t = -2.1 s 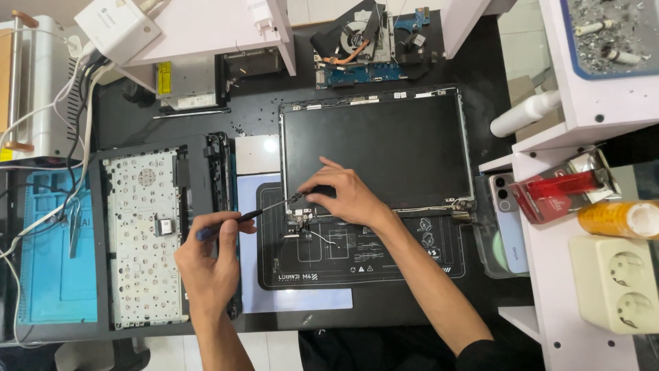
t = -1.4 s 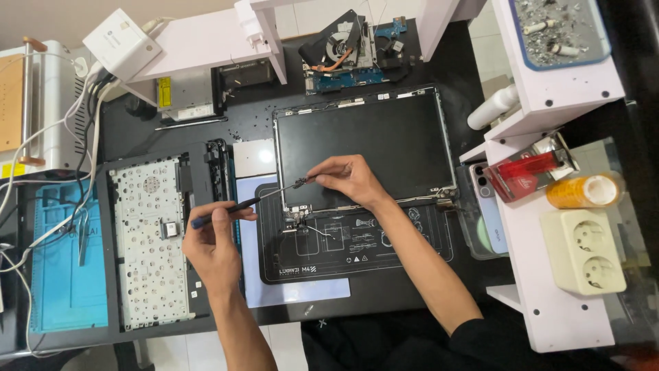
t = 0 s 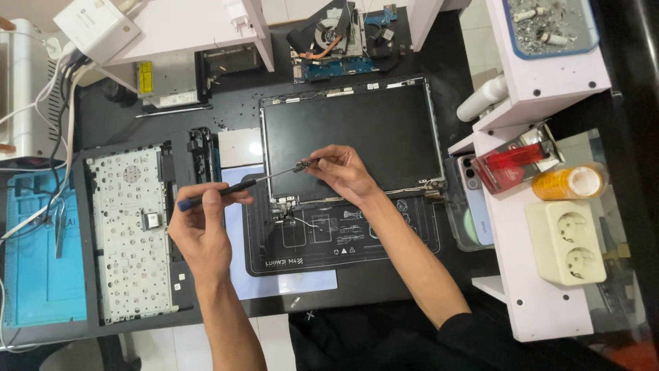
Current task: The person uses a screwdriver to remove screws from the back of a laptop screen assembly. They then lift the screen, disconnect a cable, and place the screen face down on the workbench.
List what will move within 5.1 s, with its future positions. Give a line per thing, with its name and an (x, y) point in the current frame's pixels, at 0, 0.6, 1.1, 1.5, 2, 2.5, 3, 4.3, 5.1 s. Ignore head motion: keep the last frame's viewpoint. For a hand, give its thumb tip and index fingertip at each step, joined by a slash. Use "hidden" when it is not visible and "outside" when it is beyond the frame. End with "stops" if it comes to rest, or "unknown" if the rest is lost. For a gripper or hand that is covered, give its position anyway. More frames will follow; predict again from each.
blue-handled screwdriver: (242, 185) (228, 212) (237, 213) (230, 209) (228, 208) (228, 208) (228, 210) (229, 208) (233, 211)
left hand: (212, 187)/(222, 186) (215, 206)/(218, 207) (236, 210)/(231, 210) (221, 206)/(220, 207) (213, 206)/(216, 207) (211, 207)/(214, 208) (212, 210)/(217, 209) (212, 209)/(218, 206) (224, 207)/(223, 207)
right hand: (321, 163)/(315, 156) (296, 185)/(282, 163) (287, 200)/(278, 187) (287, 198)/(278, 188) (288, 196)/(281, 189) (288, 195)/(282, 188) (288, 195)/(283, 188) (288, 198)/(284, 190) (287, 204)/(280, 189)

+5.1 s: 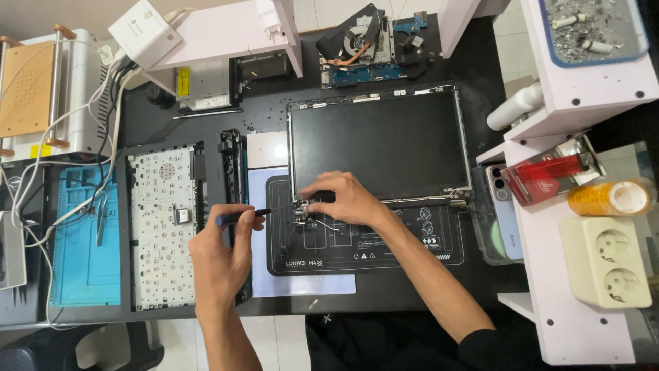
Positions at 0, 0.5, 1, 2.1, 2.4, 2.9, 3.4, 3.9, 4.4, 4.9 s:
blue-handled screwdriver: (256, 213) (258, 213) (263, 212) (280, 204) (284, 204) (282, 206) (283, 206) (285, 206) (258, 210) (268, 197)
left hand: (248, 209)/(246, 209) (251, 210)/(248, 211) (259, 211)/(255, 210) (256, 214)/(267, 194) (263, 218)/(267, 201) (268, 213)/(260, 201) (266, 216)/(266, 204) (261, 212)/(264, 200) (242, 218)/(242, 208) (308, 220)/(291, 215)
right hand: (308, 208)/(301, 193) (308, 209)/(300, 189) (307, 207)/(300, 189) (306, 206)/(300, 188) (307, 205)/(300, 189) (306, 205)/(301, 189) (307, 198)/(300, 189) (308, 198)/(300, 190) (310, 196)/(303, 189) (386, 145)/(383, 132)

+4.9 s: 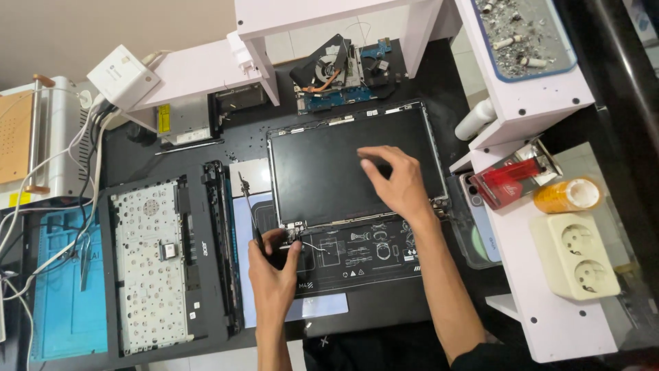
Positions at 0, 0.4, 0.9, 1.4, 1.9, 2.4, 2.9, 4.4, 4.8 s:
blue-handled screwdriver: (254, 223) (268, 223) (261, 230) (254, 215) stops
laptop screen assembly: (354, 169) (357, 167) (351, 166) (348, 166) (349, 165) (346, 165) (340, 162) (351, 164) (350, 165)
left hand: (295, 242)/(278, 238) (298, 243)/(289, 242) (289, 239)/(281, 243) (252, 235)/(255, 233) (249, 224)/(246, 227) (261, 234)/(258, 226) (284, 240)/(276, 235) (291, 240)/(283, 236) (289, 240)/(283, 238)
right hand: (363, 165)/(360, 153) (426, 215)/(437, 195) (426, 216)/(428, 202) (423, 218)/(429, 205) (425, 219)/(428, 207) (420, 219)/(431, 194) (422, 217)/(431, 196) (436, 224)/(438, 207) (438, 223)/(434, 216)

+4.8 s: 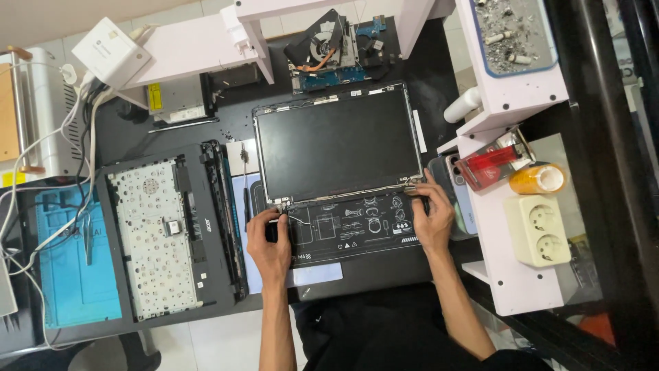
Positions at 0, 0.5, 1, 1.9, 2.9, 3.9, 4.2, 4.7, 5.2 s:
black Acer screen bezel: (162, 236) (162, 236) (162, 236) (162, 236) (162, 236) (182, 204) (268, 169) (330, 139) (339, 133)
left hand: (283, 217)/(277, 215) (274, 219)/(275, 213) (273, 218)/(274, 216) (271, 218)/(272, 216) (252, 240)/(244, 233) (247, 255)/(221, 242) (289, 243)/(277, 221) (310, 202)/(317, 179) (322, 194)/(328, 172)
right hand: (416, 199)/(412, 193) (418, 200)/(415, 195) (420, 198)/(420, 192) (412, 198)/(417, 186) (327, 208)/(325, 192) (330, 200)/(326, 190) (383, 179)/(386, 157) (423, 170)/(424, 151) (427, 167)/(430, 149)

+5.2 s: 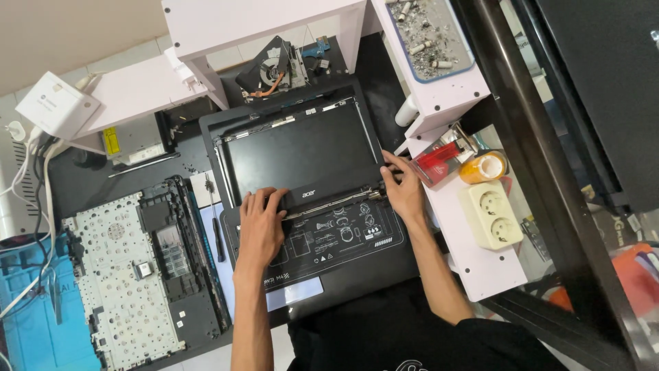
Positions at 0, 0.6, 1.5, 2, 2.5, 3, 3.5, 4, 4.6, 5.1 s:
black Acer screen bezel: (292, 148) (302, 152) (300, 154) (298, 157) (298, 163) (292, 158) (296, 161) (298, 161) (299, 161) (300, 168)
left hand: (281, 212)/(283, 189) (287, 216)/(292, 193) (286, 221)/(290, 198) (286, 215)/(283, 201) (242, 215)/(228, 207) (232, 219)/(221, 206) (239, 216)/(227, 206) (241, 215)/(226, 205) (241, 214)/(228, 205) (227, 214)/(219, 206)
right hand: (383, 169)/(383, 151) (386, 176)/(386, 159) (385, 180)/(383, 161) (377, 177)/(382, 158) (373, 179)/(379, 156) (375, 174)/(378, 153) (377, 175)/(379, 154) stops

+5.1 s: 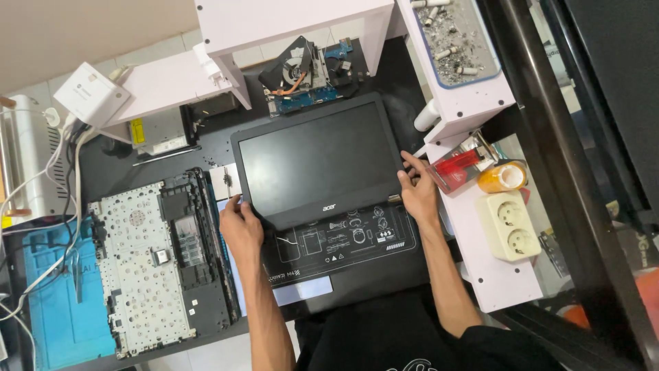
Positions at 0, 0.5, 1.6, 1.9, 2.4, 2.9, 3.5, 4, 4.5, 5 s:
laptop screen assembly: (318, 163) (303, 170) (315, 187) (314, 188) (312, 193) (307, 196) (307, 203) (305, 202) (309, 201) (315, 202)
black Acer screen bezel: (318, 163) (303, 170) (315, 187) (313, 189) (311, 194) (306, 197) (305, 205) (304, 203) (308, 203) (315, 203)
left hand: (243, 204)/(236, 195) (227, 215)/(228, 210) (216, 223)/(221, 214) (209, 214)/(216, 207) (196, 209)/(208, 207) (186, 215)/(202, 214) (172, 217)/(191, 208) (184, 210)/(195, 204) (219, 207)/(219, 196) (234, 200)/(235, 193)
right hand: (398, 175)/(401, 154) (397, 166)/(394, 171) (404, 168)/(401, 167) (406, 168)/(402, 167) (409, 155)/(401, 159) (419, 146)/(408, 148) (420, 148)/(411, 143) (413, 148)/(411, 143) stops

